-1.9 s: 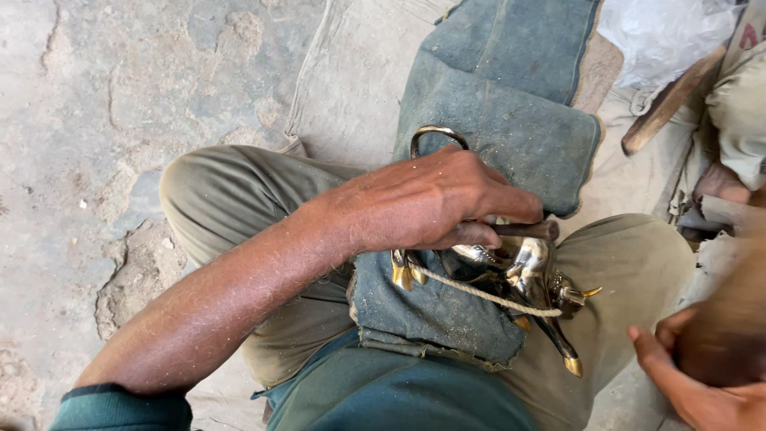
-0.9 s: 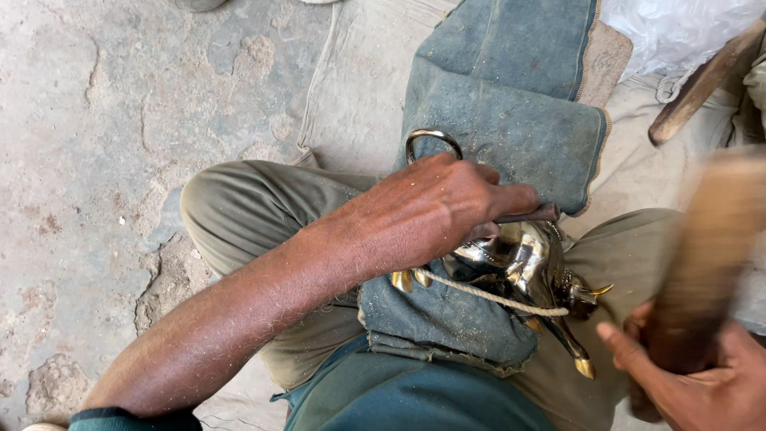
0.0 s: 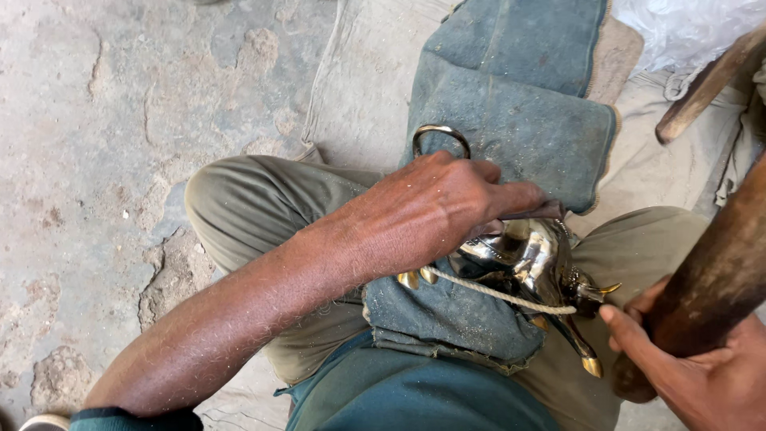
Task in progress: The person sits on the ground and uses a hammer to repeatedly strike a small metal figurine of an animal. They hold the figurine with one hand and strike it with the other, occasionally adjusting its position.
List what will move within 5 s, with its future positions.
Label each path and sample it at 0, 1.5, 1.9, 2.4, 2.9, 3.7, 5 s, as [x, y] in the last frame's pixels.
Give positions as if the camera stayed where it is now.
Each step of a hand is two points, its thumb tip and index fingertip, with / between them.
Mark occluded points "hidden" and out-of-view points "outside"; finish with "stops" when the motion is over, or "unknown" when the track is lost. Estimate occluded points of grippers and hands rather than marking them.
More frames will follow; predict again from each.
flat wooden mallet: [712, 275] outside outside outside [640, 216] outside [532, 193]
small metal chisel: [534, 212] [497, 202] [487, 203] [473, 198] [451, 200] [442, 193] hidden
left hand: [499, 222]/[542, 197] [481, 233]/[508, 183] [472, 231]/[496, 184] [463, 230]/[478, 179] [456, 229]/[464, 186] [445, 225]/[442, 189] [419, 228]/[413, 203]
right hand: [603, 310]/[626, 296] [679, 292]/[700, 296] [708, 275]/[727, 284] [697, 259]/[730, 267] outside/[717, 244] [749, 248]/[744, 220] [692, 257]/[677, 228]

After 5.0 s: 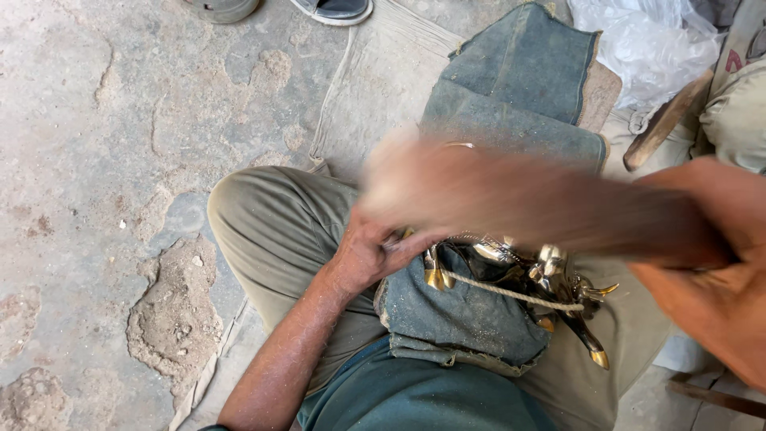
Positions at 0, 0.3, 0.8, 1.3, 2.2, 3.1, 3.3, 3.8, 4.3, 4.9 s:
brass bull figurine: [517, 256] [517, 256] [517, 256] [517, 256] [507, 238] [551, 227] [545, 226] [556, 227] [548, 220] [544, 202]
flat wooden mallet: [539, 206] [564, 219] [555, 219] [545, 202] [663, 270] [583, 282] [598, 292] [581, 273] [589, 276] [612, 310]
small metal chisel: hidden hidden hidden hidden [390, 222] [468, 157] [475, 227] [492, 386] [430, 248] [493, 188]
thin beige rope: [510, 293] [510, 293] [510, 293] [510, 293] [510, 293] [510, 293] [525, 295] [459, 282] [468, 257] hidden
left hand: [437, 237]/[433, 214] [443, 236]/[440, 206] [441, 238]/[436, 215] [444, 235]/[441, 206] [411, 234]/[392, 206] [490, 186]/[489, 132] [512, 263]/[499, 222] [506, 388]/[509, 360] [424, 250]/[440, 228] [505, 223]/[502, 201]
right hand: [680, 260]/[667, 235] [640, 228]/[641, 195] [667, 242]/[663, 191] [652, 231]/[651, 181] [592, 325]/[606, 284] [525, 322]/[545, 293] [537, 332]/[555, 295] [527, 315]/[554, 281] [529, 312]/[544, 285] [559, 342]/[574, 312]

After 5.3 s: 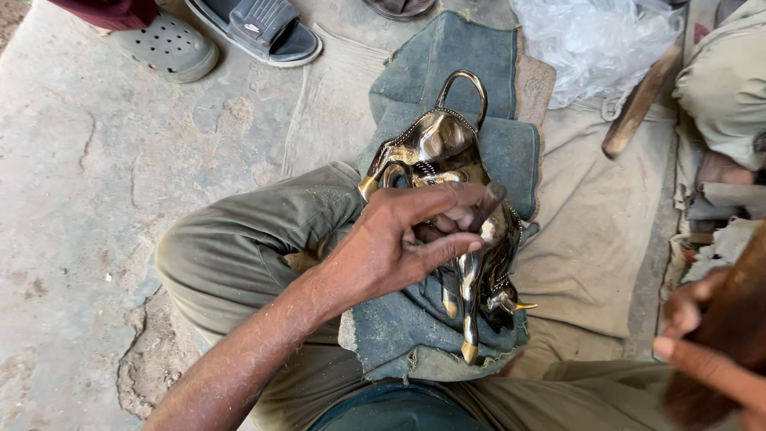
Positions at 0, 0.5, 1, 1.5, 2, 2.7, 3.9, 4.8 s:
flat wooden mallet: [730, 329] [741, 103] [710, 88] [667, 153] [633, 206] [653, 191] [659, 188] [721, 148]
small metal chisel: [485, 208] [493, 204] [500, 216] [500, 224] [493, 232] [493, 242] [502, 247] [501, 254]
left hand: [474, 247]/[487, 195] [484, 245]/[495, 187] [486, 248]/[507, 194] [486, 255]/[503, 203] [483, 257]/[496, 203] [484, 272]/[497, 223] [491, 278]/[501, 227] [489, 283]/[500, 232]
right hand: [660, 318]/[661, 283] [722, 228]/[705, 204] [715, 222]/[695, 198] [703, 227]/[685, 202] [703, 231]/[687, 205] [706, 241]/[691, 214] [710, 239]/[695, 210] [712, 235]/[696, 204]

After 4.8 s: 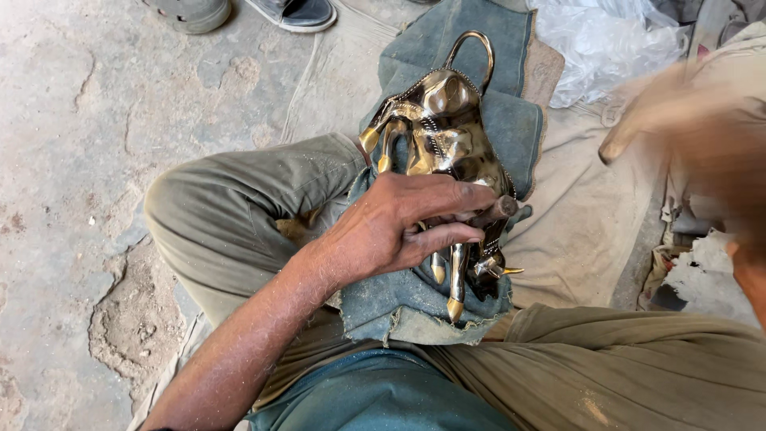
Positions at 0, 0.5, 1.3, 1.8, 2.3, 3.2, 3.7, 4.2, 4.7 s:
flat wooden mallet: [712, 150] [697, 159] [675, 174] [660, 190] [647, 206] [605, 239] [736, 88] [645, 134] [658, 202]
small metal chisel: [493, 213] [498, 216] [494, 217] [498, 218] [494, 221] [469, 234] [322, 191] [292, 208] [501, 176]
left hand: [479, 242]/[495, 191] [481, 246]/[495, 197] [480, 249]/[498, 194] [482, 249]/[499, 194] [482, 251]/[500, 200] [468, 258]/[477, 217] [354, 222]/[335, 187] [320, 232]/[311, 214] [497, 210]/[501, 173]
right hand: [694, 234]/[683, 203] [697, 238]/[686, 206] [692, 241]/[682, 208] [692, 247]/[683, 213] [697, 251]/[688, 216] [690, 272]/[686, 234] [682, 218]/[685, 178] [598, 173]/[616, 126] [609, 214]/[632, 186]

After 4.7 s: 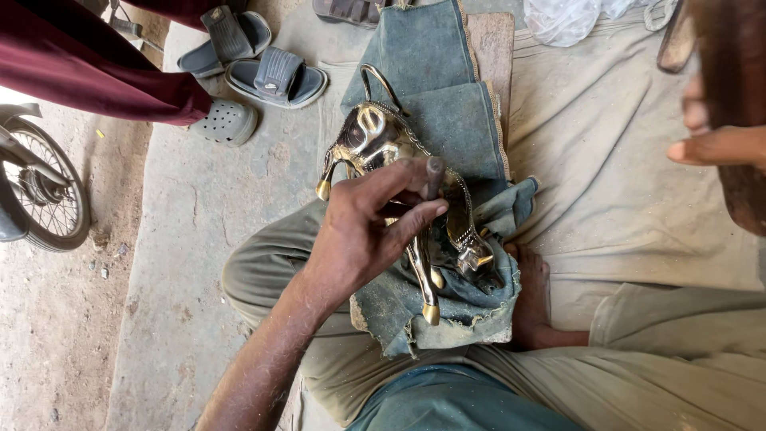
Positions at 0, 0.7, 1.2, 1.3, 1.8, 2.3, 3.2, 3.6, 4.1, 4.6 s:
flat wooden mallet: [733, 102] [572, 237] [605, 230] [733, 199] [659, 218] [603, 227] [750, 276] [672, 238] [733, 328] [728, 222]
small metal chisel: [432, 180] [452, 203] [471, 197] [471, 194] [478, 203] [478, 202] [478, 203] [481, 212] stops
left hand: [441, 211]/[431, 176] [456, 224]/[465, 189] [459, 220]/[469, 184] [459, 219]/[469, 180] [458, 224]/[473, 187] [457, 224]/[470, 190] [462, 223]/[470, 189] [460, 230]/[473, 196] [461, 236]/[467, 205] [461, 231]/[473, 195]
right hand: [668, 142]/[685, 97] [615, 299]/[626, 267] [637, 303]/[666, 298] [645, 306]/[674, 306] [633, 298]/[662, 278] [624, 279]/[649, 260] [645, 298]/[668, 306] [643, 304]/[671, 283] [638, 333]/[650, 318] [629, 313]/[659, 303]

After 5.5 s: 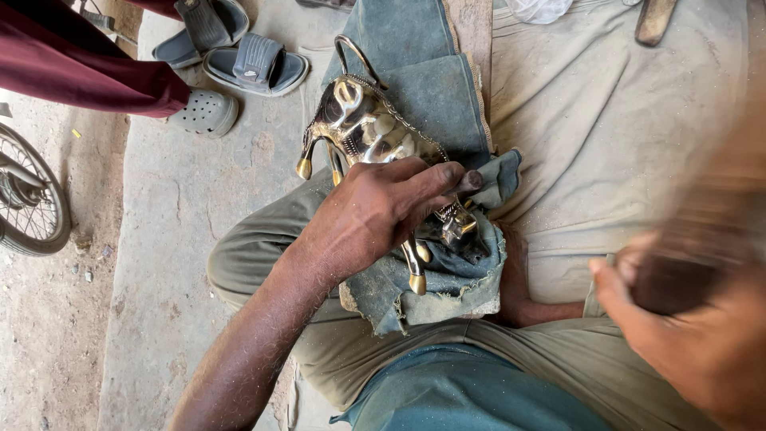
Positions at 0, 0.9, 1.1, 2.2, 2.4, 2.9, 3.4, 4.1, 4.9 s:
flat wooden mallet: [712, 215] [532, 215] [637, 174] [686, 170] [693, 184] [567, 195] [530, 209] [536, 209] [755, 248]
left hand: [446, 205]/[460, 169] [446, 210]/[460, 171] [446, 208]/[456, 178] [449, 205]/[453, 175] [451, 210]/[460, 178] [449, 215]/[457, 181] [451, 216]/[460, 186] [455, 218]/[459, 188] [459, 209]/[460, 178]
right hand: [586, 275]/[623, 247] [588, 302]/[601, 255] [581, 278]/[619, 256] [587, 277]/[641, 249] [597, 271]/[642, 252] [589, 272]/[627, 251] [574, 283]/[604, 261] [580, 289]/[601, 250] [609, 253]/[636, 256]

